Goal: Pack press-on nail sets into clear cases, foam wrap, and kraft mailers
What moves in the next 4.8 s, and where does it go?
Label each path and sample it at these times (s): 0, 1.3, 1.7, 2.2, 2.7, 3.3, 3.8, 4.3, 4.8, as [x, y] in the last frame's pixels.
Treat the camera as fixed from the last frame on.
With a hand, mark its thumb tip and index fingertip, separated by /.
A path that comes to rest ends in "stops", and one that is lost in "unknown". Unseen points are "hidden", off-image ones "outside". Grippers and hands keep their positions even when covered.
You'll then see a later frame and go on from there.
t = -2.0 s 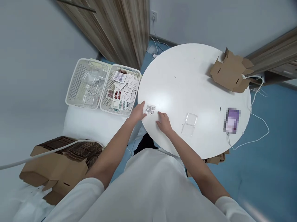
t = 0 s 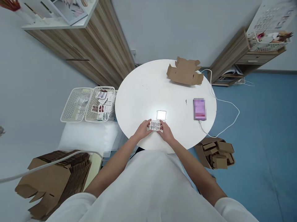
clear plastic hinged case: [161, 117] [161, 120] [160, 120] [158, 124] [147, 133] [145, 141] [145, 141] [144, 143] [143, 145]
card of press-on nails: [155, 126] [160, 124] [160, 125] [158, 128] [147, 137] [144, 145] stops
left hand: [152, 131]/[152, 120] [157, 130]/[157, 119] [157, 130]/[154, 123] [153, 131]/[153, 128] [141, 139]/[142, 135] [138, 146]/[140, 141] stops
right hand: [158, 131]/[159, 120] [163, 130]/[164, 120] [163, 130]/[165, 119] [163, 133]/[163, 123] [154, 138]/[157, 130] [152, 139]/[155, 134] [152, 141]/[155, 135] [151, 142]/[152, 138] [151, 144]/[151, 140]

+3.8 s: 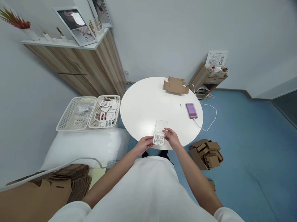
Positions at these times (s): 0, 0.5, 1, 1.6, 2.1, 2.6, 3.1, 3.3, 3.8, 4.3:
clear plastic hinged case: [160, 134] [159, 135] [158, 137] [157, 135] [159, 134] [159, 134] [165, 132] [170, 131] [168, 132] [151, 128]
card of press-on nails: [159, 138] [158, 139] [158, 138] [157, 135] [159, 134] [159, 134] [165, 132] [170, 131] [168, 132] [151, 128]
left hand: [154, 140]/[155, 138] [153, 140]/[155, 138] [153, 139]/[155, 137] [152, 137]/[153, 135] [155, 137]/[156, 134] [156, 139]/[156, 136] [163, 136]/[160, 130] [168, 136]/[165, 130] [167, 137]/[163, 130] [150, 132]/[146, 126]
right hand: [165, 132]/[165, 129] [165, 132]/[164, 131] [165, 135]/[164, 133] [164, 136]/[162, 134] [165, 137]/[165, 134] [164, 138]/[165, 135] [170, 135]/[171, 128] [175, 136]/[175, 126] [174, 137]/[172, 127] [156, 132]/[155, 122]

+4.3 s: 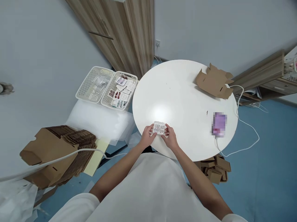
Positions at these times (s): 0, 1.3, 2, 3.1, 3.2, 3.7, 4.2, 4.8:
clear plastic hinged case: [159, 128] [142, 102] stops
card of press-on nails: [159, 128] hidden [142, 101] stops
white foam wrap sheet: [98, 121] [98, 121] [98, 121] [98, 121] [98, 121] [95, 118] [98, 118] [109, 119]
left hand: [156, 133]/[154, 124] [140, 110]/[136, 101] [135, 145]/[135, 139] [108, 136]/[102, 127] [109, 137]/[104, 126] [109, 140]/[108, 131] [110, 140]/[109, 133] [114, 131]/[107, 129]
right hand: [162, 135]/[165, 124] [142, 112]/[147, 102] [149, 143]/[147, 137] [110, 134]/[107, 128] [111, 130]/[107, 125] [112, 124]/[110, 115] [110, 118]/[111, 117] [118, 115]/[120, 111]

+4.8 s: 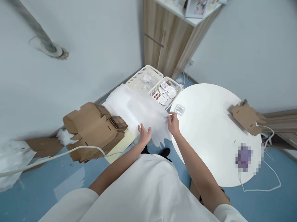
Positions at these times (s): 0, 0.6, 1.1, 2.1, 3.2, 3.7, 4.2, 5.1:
clear plastic hinged case: [180, 110] [180, 110] [180, 110] [180, 110] [204, 139] [207, 151] stops
card of press-on nails: [180, 110] [180, 110] [180, 110] [180, 110] [203, 139] hidden hidden hidden
white foam wrap sheet: [145, 115] [191, 141] [193, 139] [191, 138] [191, 138] [191, 138] [189, 137] [193, 135]
left hand: [151, 128]/[142, 124] [193, 143]/[187, 132] [194, 144]/[192, 133] [191, 135]/[190, 126] [195, 141]/[199, 138] [198, 155]/[201, 149] [193, 166]/[195, 156] [192, 146]/[193, 140]
right hand: [169, 117]/[169, 114] [220, 157]/[219, 157] [214, 162]/[213, 156] [207, 150]/[210, 147] [207, 152]/[206, 144] [207, 164]/[207, 155] [203, 164]/[201, 163] [209, 160]/[209, 158]

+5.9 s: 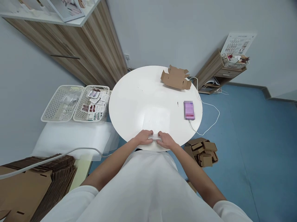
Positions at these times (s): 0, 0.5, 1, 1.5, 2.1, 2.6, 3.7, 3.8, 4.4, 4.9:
white foam wrap sheet: [155, 125] [156, 123] [157, 123] [155, 127] [157, 127] [154, 126] [150, 126] [149, 126] [153, 126] [154, 124]
left hand: [152, 140]/[153, 136] [150, 129]/[150, 128] [150, 132]/[152, 123] [153, 138]/[155, 135] [147, 129]/[147, 122] [152, 136]/[155, 129] [147, 136]/[142, 127] [144, 134]/[137, 127] [150, 132]/[150, 130] [156, 137]/[158, 130]
right hand: [158, 140]/[158, 137] [160, 128]/[159, 127] [163, 132]/[163, 126] [158, 139]/[158, 135] [166, 129]/[171, 124] [162, 129]/[165, 126] [155, 135]/[155, 127] [154, 136]/[154, 128] [153, 134]/[154, 127] [158, 126]/[157, 124]

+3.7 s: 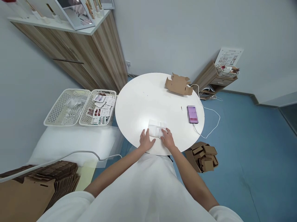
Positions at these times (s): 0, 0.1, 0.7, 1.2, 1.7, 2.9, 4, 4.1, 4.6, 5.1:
white foam wrap sheet: [155, 130] [154, 130] [159, 129] [161, 126] [160, 127] [160, 123] [126, 110] stops
left hand: [154, 140]/[149, 130] [151, 138]/[144, 130] [157, 135]/[157, 134] [163, 140]/[165, 133] [164, 135]/[162, 128] [157, 124]/[154, 121] [123, 113]/[122, 110] [122, 113]/[121, 109] [122, 112]/[120, 108] [126, 147]/[125, 144]
right hand: [162, 138]/[161, 130] [161, 139]/[160, 131] [160, 137]/[160, 130] [164, 129]/[163, 127] [165, 137]/[162, 133] [163, 124]/[164, 120] [129, 113]/[130, 111] [128, 112]/[129, 110] [129, 111]/[132, 108] [146, 130]/[146, 127]

